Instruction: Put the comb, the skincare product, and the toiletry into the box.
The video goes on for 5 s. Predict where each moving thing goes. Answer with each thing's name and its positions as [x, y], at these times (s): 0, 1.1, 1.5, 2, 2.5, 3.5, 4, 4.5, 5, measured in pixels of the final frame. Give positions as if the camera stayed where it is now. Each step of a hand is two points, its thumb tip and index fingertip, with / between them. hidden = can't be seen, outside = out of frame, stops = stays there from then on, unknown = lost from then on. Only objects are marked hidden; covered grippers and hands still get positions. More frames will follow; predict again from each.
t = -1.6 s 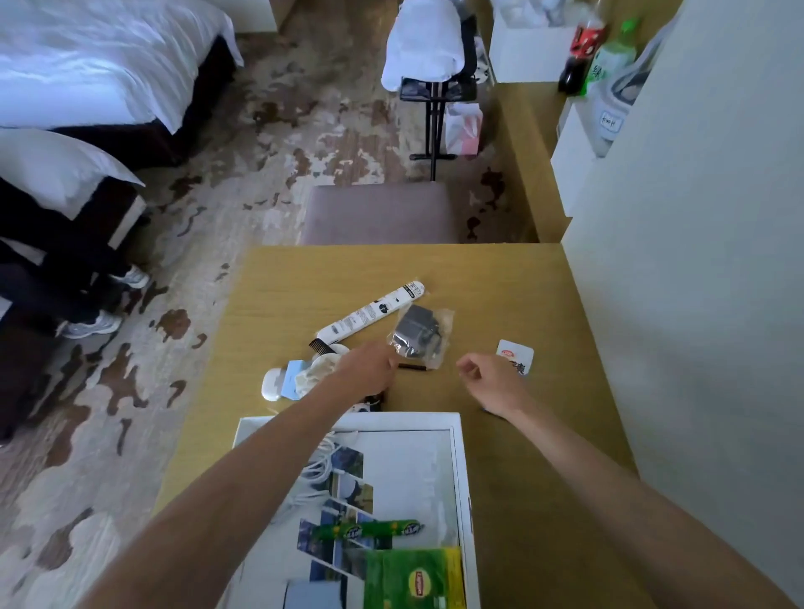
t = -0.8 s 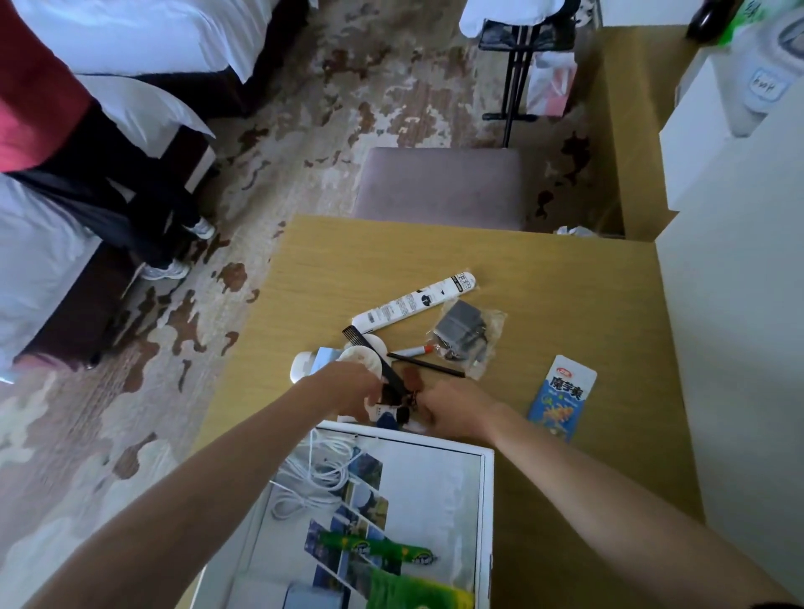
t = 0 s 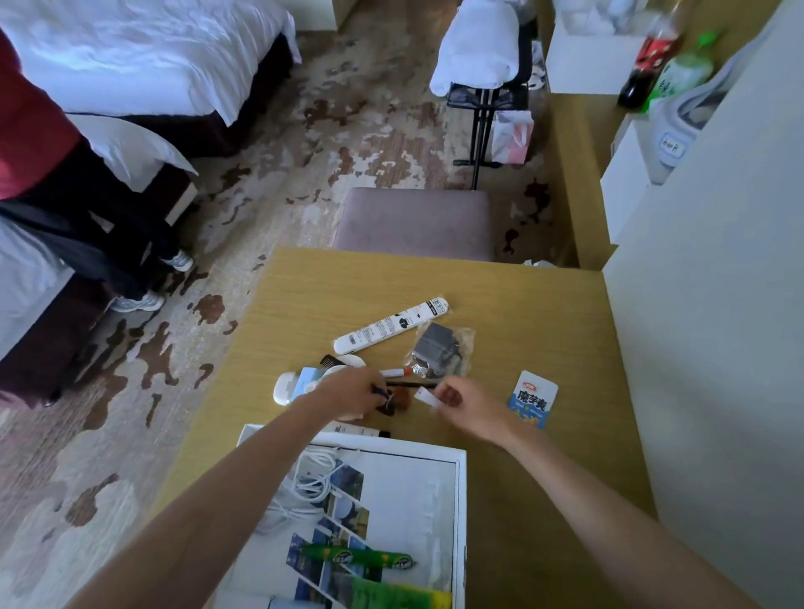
keychain with brown tag and blue fob: [391, 399] [223, 516] [304, 552] hidden hidden [325, 544] stops
green Lipton tea packet: [392, 598] [392, 598] [371, 607] outside outside [385, 601] stops
small light blue paper box: [305, 382] [305, 382] [305, 382] [305, 382] [305, 382] [305, 382] [305, 382] [306, 383] [291, 374]
white ruffled cloth pouch: [337, 373] [337, 373] [337, 373] [337, 373] [337, 373] [337, 373] [344, 392] [360, 372] [397, 459]
left hand: [384, 394]/[384, 395] [208, 466]/[218, 488] [308, 560]/[309, 563] [362, 578]/[366, 580] [349, 557]/[357, 555] [290, 443]/[303, 435] [243, 379]/[257, 372] [300, 406]/[309, 356] [297, 398]/[296, 351]
right hand: [430, 408]/[434, 404] [313, 540]/[318, 529] [373, 608]/[339, 580] outside/[373, 583] outside/[399, 600] [365, 487]/[358, 481] [339, 386]/[322, 371] [344, 380]/[348, 367] [383, 464]/[389, 457]

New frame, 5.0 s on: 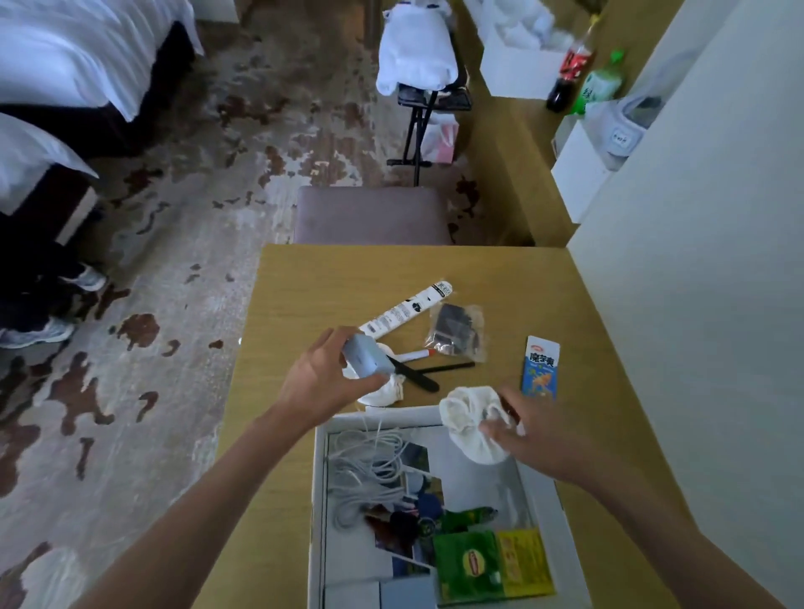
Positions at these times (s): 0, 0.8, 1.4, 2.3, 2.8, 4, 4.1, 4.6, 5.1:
green Lipton tea packet: [469, 565] [470, 562] [487, 555] [497, 544] [495, 544] [510, 551] stops
small light blue paper box: [367, 358] [415, 528] [445, 559] [468, 561] [464, 567] [461, 585] stops
white ruffled cloth pouch: [476, 422] [478, 453] stops
white cloth pouch with printed patch: [382, 387] [382, 387] [382, 387] [382, 387] [382, 387] [382, 387] [382, 387] [375, 378] [356, 371]
left hand: [385, 378]/[362, 335] [421, 493]/[433, 510] [463, 525]/[458, 535] [475, 579]/[461, 540] [459, 590]/[455, 553] [433, 513]/[443, 509] [408, 479]/[420, 471] [302, 389]/[315, 382] [329, 393]/[310, 363]
right hand: [481, 424]/[484, 416] [488, 572]/[461, 559] [511, 563]/[480, 558] [523, 548]/[486, 521] [519, 545]/[487, 520] [487, 488]/[474, 470] [479, 457]/[467, 448] [404, 392]/[383, 382] [364, 375]/[347, 362]

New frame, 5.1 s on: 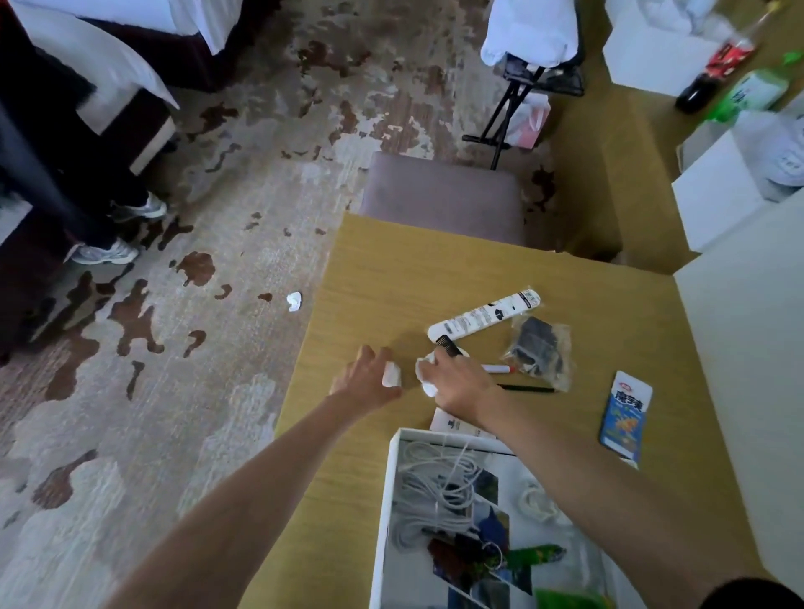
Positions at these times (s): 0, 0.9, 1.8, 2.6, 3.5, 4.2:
white cloth pouch with printed patch: [428, 374] [531, 380] [550, 471] [542, 498] [564, 492] [567, 507]
small round white case: [391, 374] [455, 374] [516, 550] [488, 550] [450, 574] [420, 573]
left hand: [401, 392]/[386, 356] [463, 378]/[462, 356] [542, 589]/[530, 520] [506, 579]/[506, 525] [448, 592]/[482, 559] [478, 546]/[480, 520]
right hand: [442, 383]/[424, 364] [560, 358]/[537, 353] [574, 528]/[541, 480] [556, 526]/[541, 503] [560, 552]/[539, 520] [550, 499]/[542, 494]

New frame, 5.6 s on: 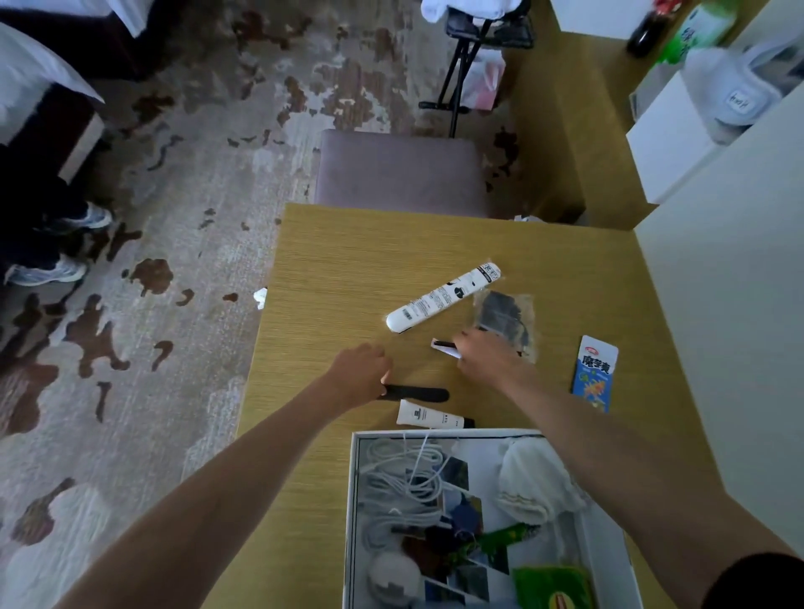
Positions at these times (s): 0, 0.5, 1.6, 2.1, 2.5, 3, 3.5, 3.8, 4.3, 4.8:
black comb: [404, 393] [404, 380] [453, 589] [432, 583] stops
thin black pencil: [452, 345] [462, 339] [470, 545] hidden hidden hidden hidden hidden hidden hidden
mini white tube with orange cap: [447, 350] [447, 350] [447, 350] [447, 350] [450, 347] [443, 355] [468, 345] [489, 358] [462, 476] [464, 491]
white skincare tube with black cap: [433, 417] [433, 417] [433, 417] [433, 417] [433, 417] [433, 417] [426, 410] [420, 350] [419, 508] [445, 584]
left hand: [386, 383]/[386, 371] [376, 381]/[374, 375] [411, 573]/[419, 558] [370, 544]/[383, 521] [337, 403]/[349, 379] [409, 412]/[414, 382] [408, 409]/[411, 397] [415, 370]/[404, 362] [410, 540]/[399, 536] outside/[418, 596]
right hand: [470, 350]/[460, 351] [462, 348]/[468, 358] [498, 556]/[480, 548] [487, 505]/[471, 506] [492, 381]/[475, 376] [459, 360]/[462, 365] [473, 372]/[481, 367] [500, 396]/[510, 390] [488, 527]/[495, 520] [491, 531]/[482, 526]

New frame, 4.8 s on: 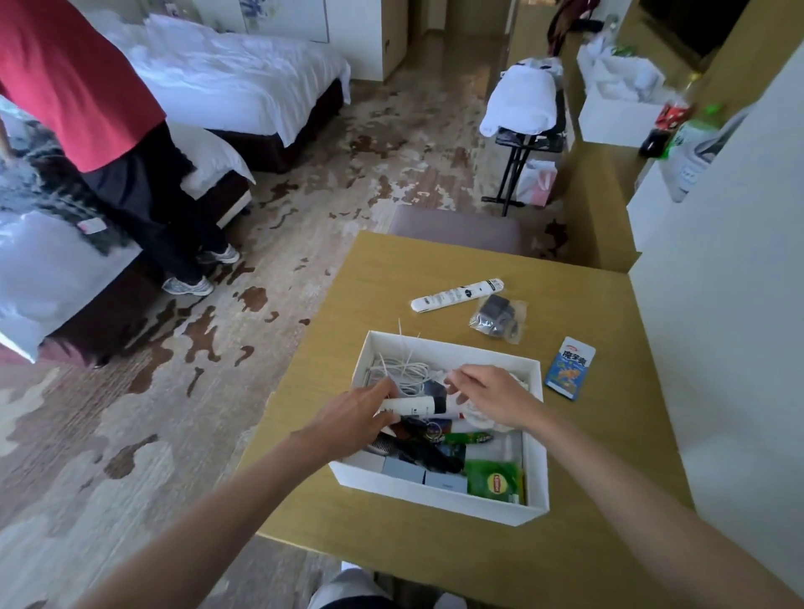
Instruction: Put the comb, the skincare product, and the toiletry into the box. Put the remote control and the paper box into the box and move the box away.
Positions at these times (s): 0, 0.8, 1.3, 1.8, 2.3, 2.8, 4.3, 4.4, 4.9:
mini white tube with orange cap: [447, 395] [446, 413] [446, 413] [446, 413] [446, 413] [446, 413] hidden hidden hidden
white skincare tube with black cap: [413, 406] [450, 439] stops
long white remote-shaped packet: [457, 295] [457, 295] [457, 295] [471, 292] [466, 308] [472, 294] [444, 379] [447, 381] [453, 447]
gray power adapter in clear bag: [498, 316] [498, 316] [498, 316] [498, 316] [490, 325] [528, 296] [461, 399] stops
left hand: [396, 410]/[394, 398] [418, 396]/[424, 395] [414, 302]/[425, 299] [452, 291]/[457, 289] [465, 308]/[454, 291] [462, 296]/[458, 277] [407, 407]/[417, 372] [410, 407]/[419, 373] [410, 450]/[433, 416]
right hand: [447, 374]/[447, 390] [468, 428]/[462, 419] [472, 325]/[468, 322] [525, 307]/[527, 318] [503, 325]/[503, 329] [546, 296]/[544, 302] [509, 378]/[499, 363] [513, 376]/[497, 361] [476, 435]/[469, 421]

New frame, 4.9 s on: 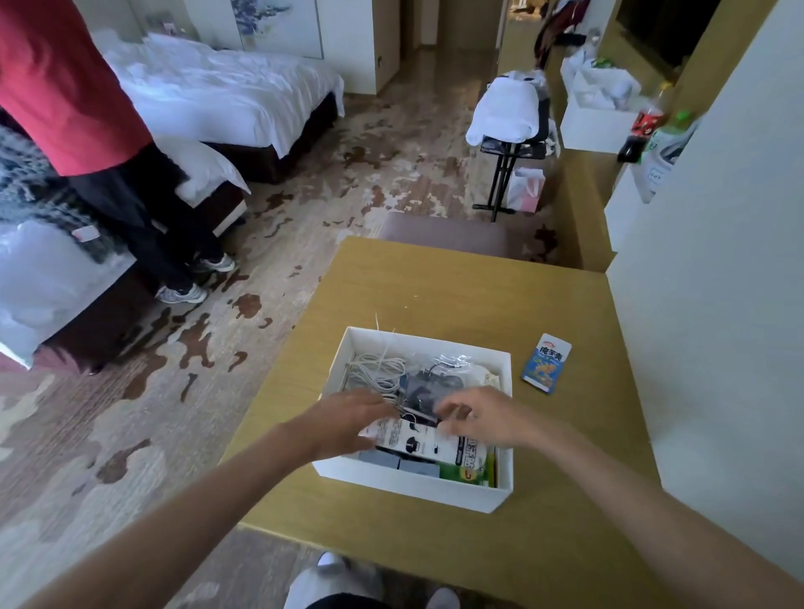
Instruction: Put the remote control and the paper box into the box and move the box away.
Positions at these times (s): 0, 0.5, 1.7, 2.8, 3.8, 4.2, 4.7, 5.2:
white open cardboard box: [418, 418] [418, 418] [418, 418] [426, 397] [423, 385] [424, 390] [310, 373] [42, 410]
green Lipton tea packet: [469, 471] [469, 471] [469, 471] [469, 471] [484, 423] [488, 430] [383, 380] [112, 379]
white cloth pouch with printed patch: [480, 378] [480, 378] [480, 378] [480, 378] [478, 360] [483, 366] [353, 328] [61, 346]
black comb: [380, 435] [380, 435] [380, 435] [380, 435] [372, 403] [374, 407] [264, 414] outside
long white remote-shaped packet: [421, 441] [391, 467] [410, 426] [410, 426] [402, 419] [412, 425] [305, 415] [25, 448]
gray power adapter in clear bag: [431, 387] [431, 387] [431, 387] [431, 387] [437, 358] [439, 364] [316, 343] [31, 380]
blue and white snack packet: [546, 363] [546, 363] [527, 352] [438, 395] [429, 397] [432, 403] [329, 380] [60, 407]
left hand: [377, 444]/[399, 411] [370, 429]/[371, 432] [454, 334]/[455, 339] [440, 321]/[439, 320] [341, 361]/[343, 359] [340, 374]/[336, 374] [209, 396]/[217, 395] outside
right hand: [439, 426]/[434, 414] [435, 455]/[430, 443] [524, 358]/[533, 343] [451, 383]/[440, 373] [502, 391]/[493, 397] [502, 404]/[504, 414] [386, 348]/[393, 355] [124, 350]/[125, 350]

